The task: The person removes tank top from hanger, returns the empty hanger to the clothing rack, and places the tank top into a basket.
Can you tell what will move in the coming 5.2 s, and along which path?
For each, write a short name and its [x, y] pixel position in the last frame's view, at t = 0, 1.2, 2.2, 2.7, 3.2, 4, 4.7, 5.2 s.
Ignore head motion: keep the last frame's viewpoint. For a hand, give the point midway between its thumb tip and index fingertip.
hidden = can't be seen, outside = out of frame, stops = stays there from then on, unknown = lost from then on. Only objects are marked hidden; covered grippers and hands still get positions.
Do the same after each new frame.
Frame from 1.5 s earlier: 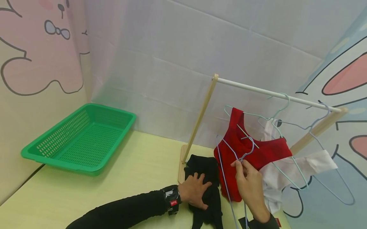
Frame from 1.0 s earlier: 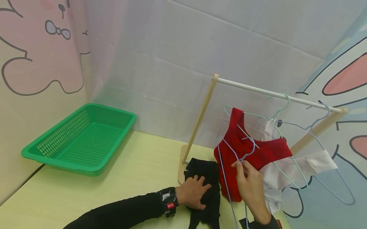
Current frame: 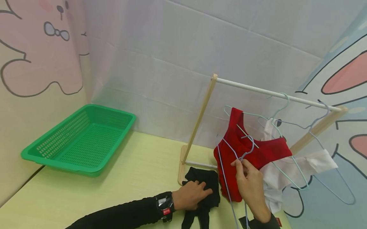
black tank top: [206, 186] [205, 189] [195, 175] [188, 165] [179, 157] [164, 146] [152, 138] [139, 128]
blue wire hanger: [236, 174] [237, 173] [235, 170] [234, 168] [235, 166] [234, 161] [233, 157] [232, 153]
left hand: [204, 199] [203, 189] [194, 175] [187, 167] [177, 158] [162, 146] [151, 137] [137, 127]
right hand: [234, 163] [234, 161] [233, 159] [232, 158] [233, 155] [234, 150] [233, 146] [232, 142]

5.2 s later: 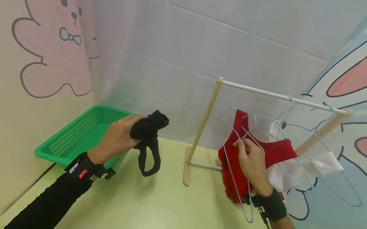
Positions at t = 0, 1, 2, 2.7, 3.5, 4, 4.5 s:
black tank top: [147, 128] [127, 119] [112, 113] [104, 109] [99, 109] [95, 109] [93, 110]
blue wire hanger: [237, 153] [238, 144] [237, 135] [239, 130] [240, 126] stops
left hand: [145, 128] [124, 118] [106, 113] [97, 108] [91, 107] [89, 107] [87, 108]
right hand: [237, 143] [238, 135] [237, 125] [238, 120] [239, 116] [240, 114] [241, 112]

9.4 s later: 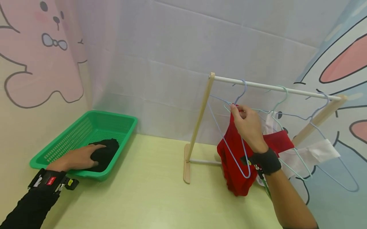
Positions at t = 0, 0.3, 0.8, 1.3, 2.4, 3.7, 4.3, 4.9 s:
black tank top: [104, 154] [104, 155] [103, 155] [103, 155] [95, 156] stops
left hand: [101, 156] [100, 156] [99, 156] [101, 156] [124, 141] [153, 145] [173, 138] [189, 132]
right hand: [231, 108] [235, 109] [248, 111] [265, 112] [270, 117] [265, 115] stops

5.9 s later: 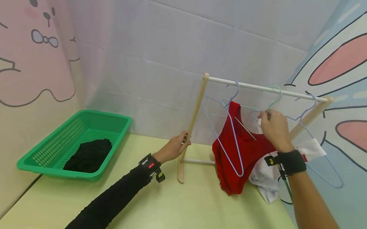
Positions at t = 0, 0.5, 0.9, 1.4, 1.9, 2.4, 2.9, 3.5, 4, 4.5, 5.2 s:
mint green wire hanger: [262, 121] [263, 120] [264, 119] [269, 119] [272, 120] [278, 123] [284, 129] [285, 138] [283, 147] [280, 155] [275, 164]
right hand: [261, 114] [262, 113] [263, 112] [267, 111] [270, 113] [277, 115] [283, 124] [283, 132] [280, 141] [278, 151] [273, 158]

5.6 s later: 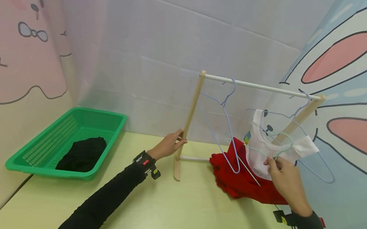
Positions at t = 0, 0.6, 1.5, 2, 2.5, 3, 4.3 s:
left hand: [186, 140] [181, 143] [220, 172] [231, 169] [235, 167] [235, 163] [233, 148]
right hand: [267, 161] [267, 164] [266, 165] [265, 164] [261, 163] stops

